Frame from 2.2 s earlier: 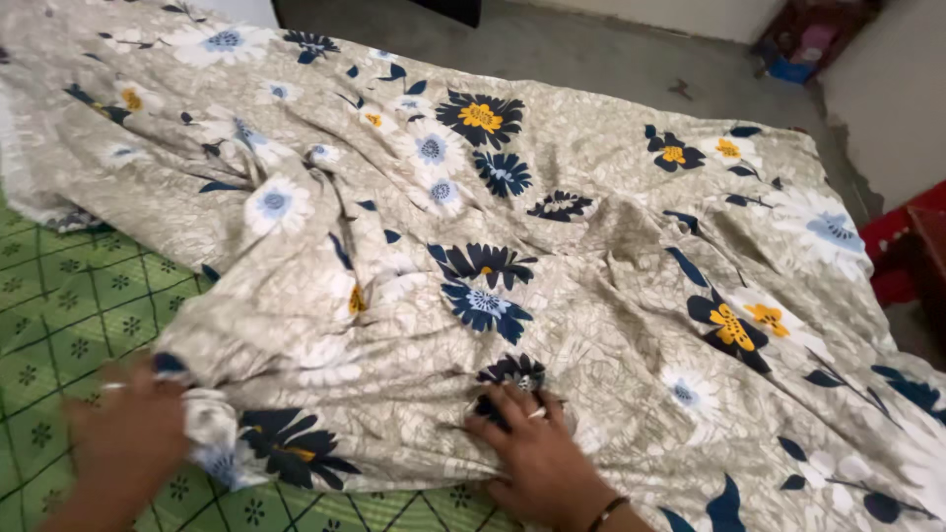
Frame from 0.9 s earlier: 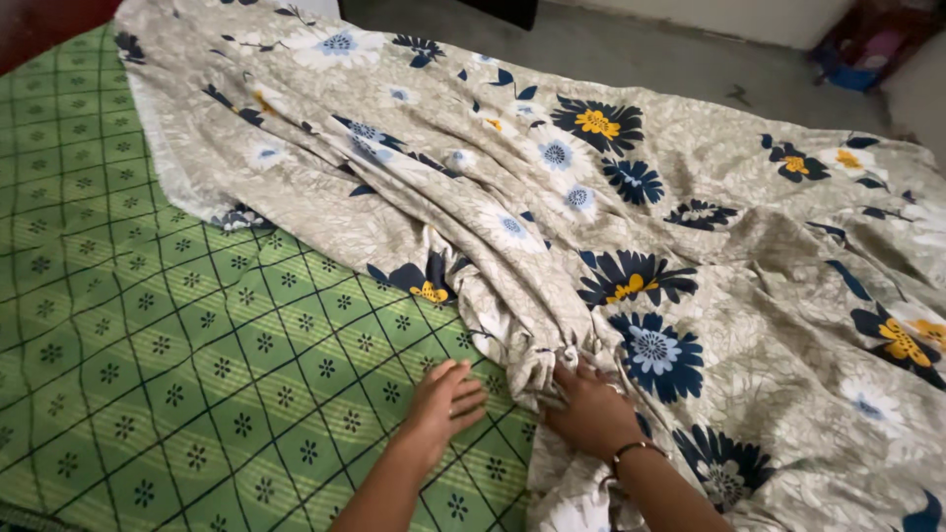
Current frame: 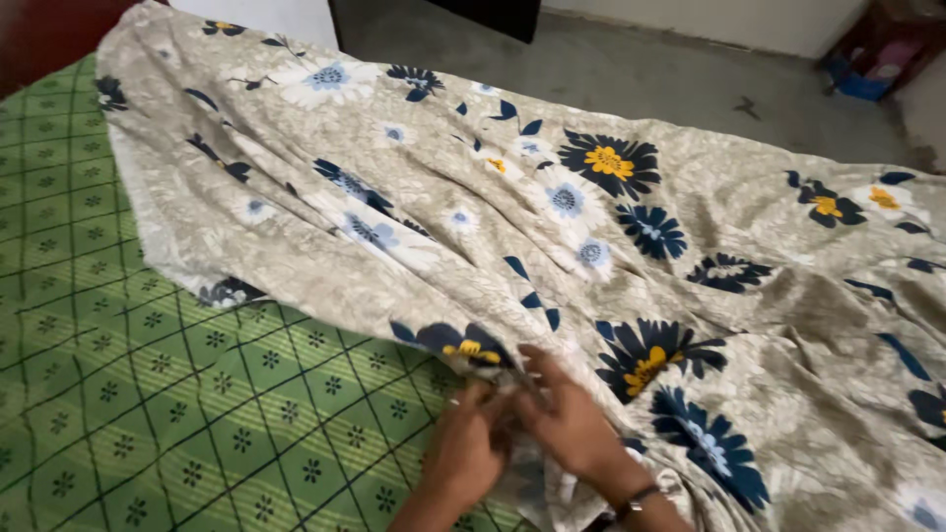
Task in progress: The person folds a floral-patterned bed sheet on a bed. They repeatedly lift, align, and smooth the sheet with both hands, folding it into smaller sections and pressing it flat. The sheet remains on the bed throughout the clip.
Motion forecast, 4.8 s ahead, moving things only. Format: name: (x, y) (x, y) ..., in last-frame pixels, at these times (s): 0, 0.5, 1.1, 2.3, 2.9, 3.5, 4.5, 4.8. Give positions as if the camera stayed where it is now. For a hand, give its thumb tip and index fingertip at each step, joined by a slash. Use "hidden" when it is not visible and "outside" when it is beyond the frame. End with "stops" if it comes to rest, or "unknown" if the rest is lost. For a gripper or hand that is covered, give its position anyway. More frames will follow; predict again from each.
beige floral bed sheet: (576, 281) (540, 280) (477, 274) (410, 260) (346, 281) (283, 277) (206, 247) (175, 246)
left hand: (499, 425)/(496, 397) (385, 353)/(420, 349) (213, 397)/(219, 393) (245, 366)/(284, 382) (213, 388)/(244, 378) (117, 368)/(151, 363) outside outside
right hand: (516, 397)/(523, 352) (484, 411)/(486, 433) (452, 427)/(468, 422) (291, 406)/(334, 380) (165, 473)/(217, 385) (124, 516)/(146, 494) (44, 318)/(54, 324) outside

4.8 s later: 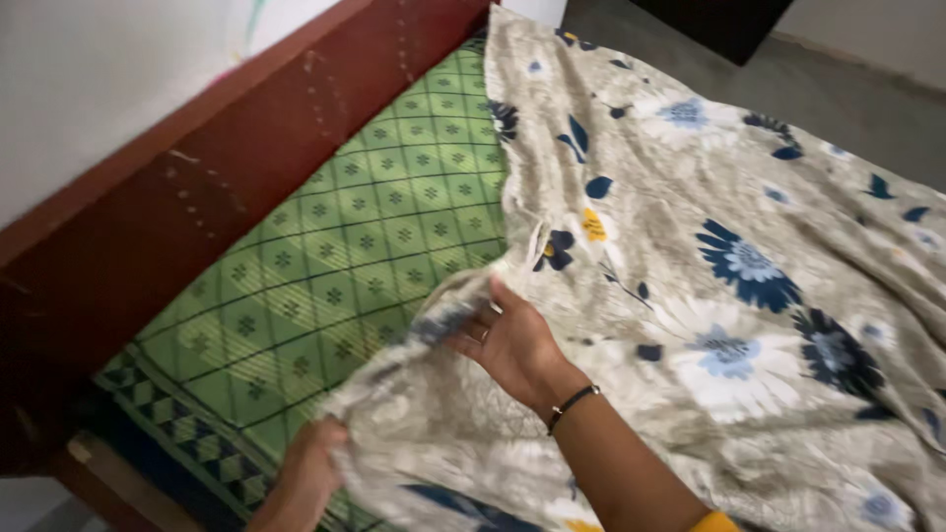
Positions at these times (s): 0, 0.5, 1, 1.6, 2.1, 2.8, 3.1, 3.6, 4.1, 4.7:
beige floral bed sheet: (709, 318) (610, 277) (570, 286) (522, 328) (498, 313) (542, 208) (522, 204) (438, 203) (422, 215) (391, 245)
left hand: (340, 424)/(360, 427) (372, 434)/(363, 379) (287, 452)/(318, 453) (181, 456)/(175, 459) (159, 476)/(150, 463) (366, 350)/(357, 324) (316, 360)/(310, 360) (159, 341)/(152, 314) (184, 344)/(168, 315) (144, 416)/(133, 422)
right hand: (493, 291)/(469, 293) (381, 429)/(367, 355) (372, 302)/(364, 263) (329, 398)/(307, 325) (370, 323)/(375, 290) (425, 263)/(399, 235) (448, 194)/(439, 183) (378, 153)/(368, 133) (305, 232)/(302, 214) (246, 305)/(231, 286)

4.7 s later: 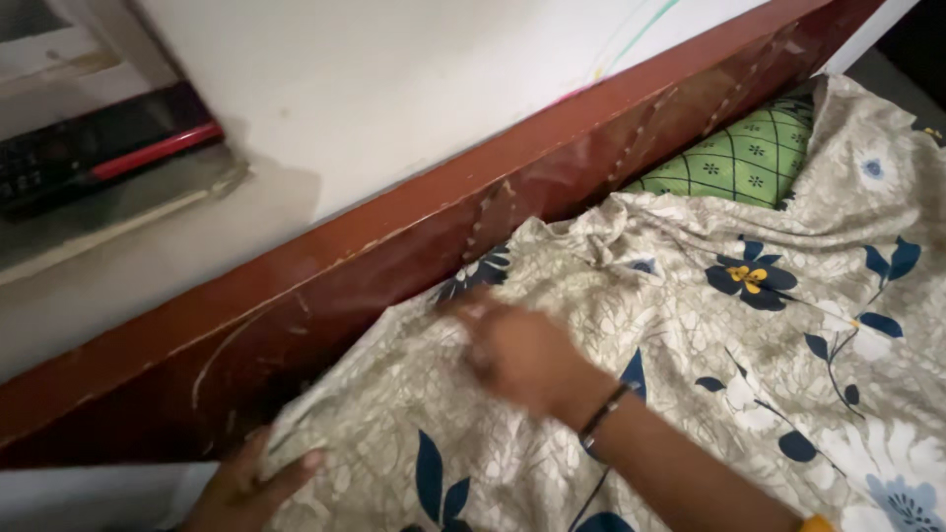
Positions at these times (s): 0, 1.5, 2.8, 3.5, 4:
beige floral bed sheet: (665, 362) (648, 411) (635, 408) (704, 484) outside
left hand: (322, 439)/(299, 425) (97, 462)/(126, 438) (311, 506)/(280, 500) outside outside
right hand: (477, 372)/(460, 335) (546, 356)/(522, 290) (460, 445)/(464, 406) outside outside

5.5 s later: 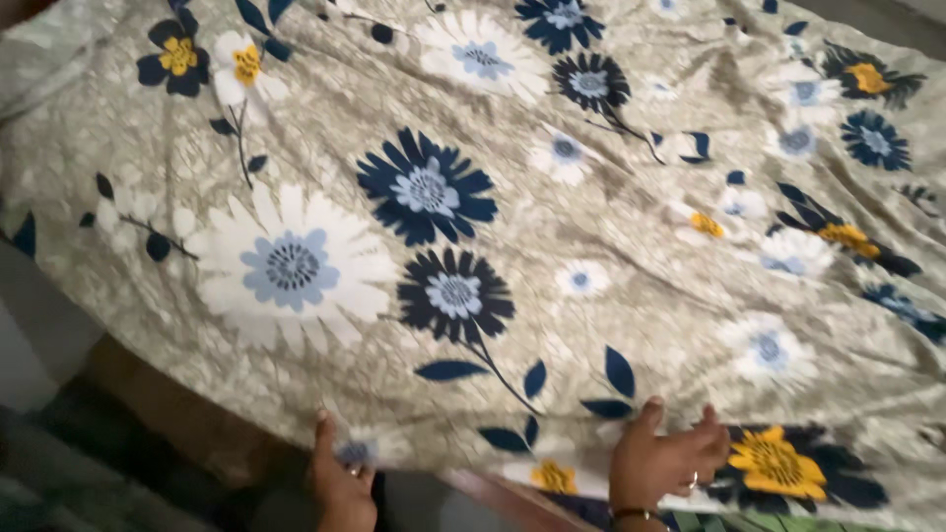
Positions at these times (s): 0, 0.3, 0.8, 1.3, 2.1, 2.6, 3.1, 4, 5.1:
beige floral bed sheet: (517, 229) (553, 255) (577, 280) (597, 332) (676, 364) (786, 414) (834, 437) (893, 461) outside
left hand: (325, 418)/(336, 419) (378, 430)/(384, 420) (382, 454)/(387, 449) (428, 486)/(430, 473) (465, 505)/(458, 504) outside/(817, 521) (774, 520)/(764, 461) outside outside
right hand: (656, 403)/(706, 412) (702, 440)/(690, 452) (761, 474)/(758, 486) outside outside outside outside outside outside

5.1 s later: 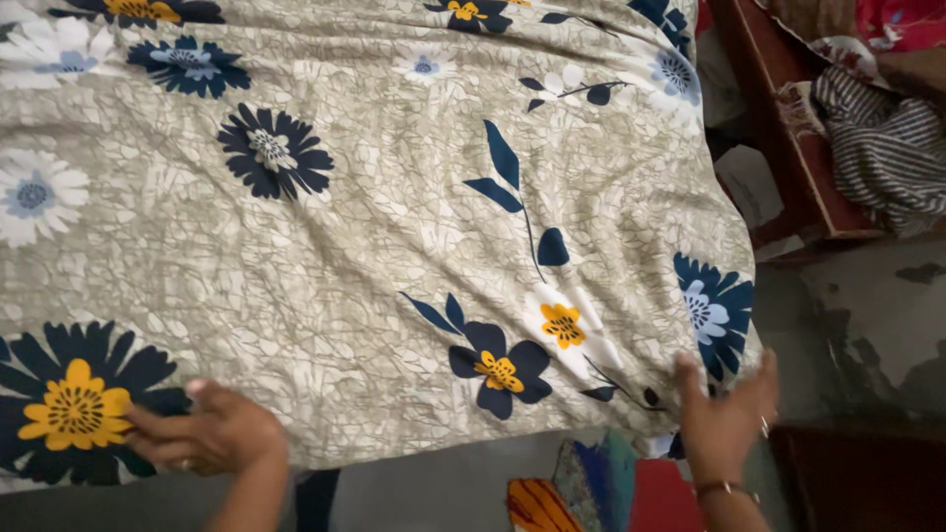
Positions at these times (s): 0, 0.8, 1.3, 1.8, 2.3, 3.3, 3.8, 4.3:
beige floral bed sheet: (370, 229) (369, 230) (382, 233) (431, 229) (446, 207) (513, 221) (491, 223) (472, 226)
left hand: (201, 373)/(133, 410) (205, 435)/(163, 469) (313, 364)/(288, 366) (605, 319)/(601, 270) (599, 324)/(596, 273) (657, 418)/(641, 384) (640, 448)/(629, 434) (483, 355)/(431, 344)
right hand: (679, 364)/(766, 357) (749, 349)/(755, 369) (790, 329)/(801, 323) (766, 356)/(773, 352) (801, 372)/(816, 356) (728, 417)/(731, 364) (731, 429)/(723, 407) (652, 364)/(639, 314)

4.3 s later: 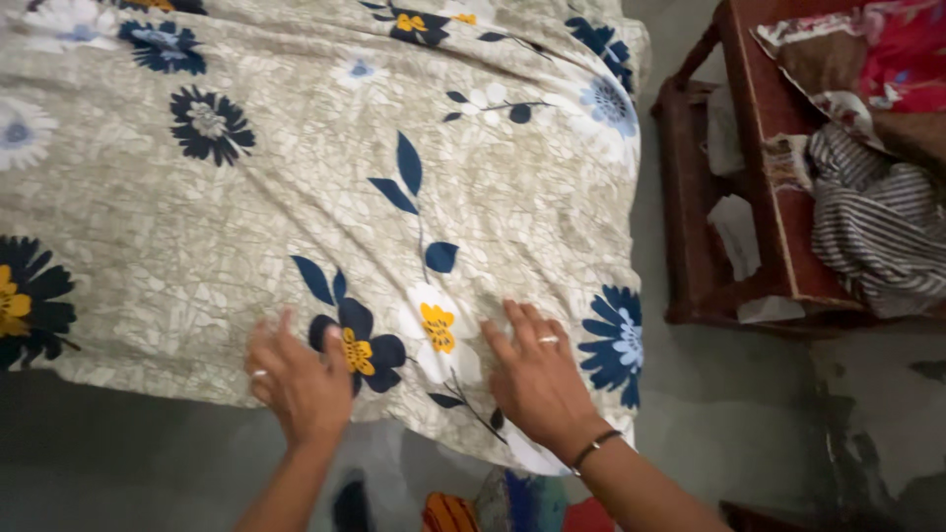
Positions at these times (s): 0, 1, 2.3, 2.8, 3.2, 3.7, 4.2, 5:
beige floral bed sheet: (333, 207) (252, 179) (385, 198) (416, 174) (401, 168) (436, 171) (452, 182) (447, 164)
left hand: (337, 333)/(284, 311) (121, 241)/(107, 247) (430, 276)/(416, 232) (429, 277)/(409, 233) (368, 273)/(306, 269) (319, 350)/(266, 399) (419, 390)/(419, 426) (394, 385)/(400, 421)
right hand: (493, 375)/(489, 322) (319, 232)/(332, 205) (585, 264)/(595, 233) (618, 224)/(605, 215) (581, 181)/(581, 174) (553, 128)/(550, 102) (546, 137)/(541, 112) (506, 135)/(509, 120)

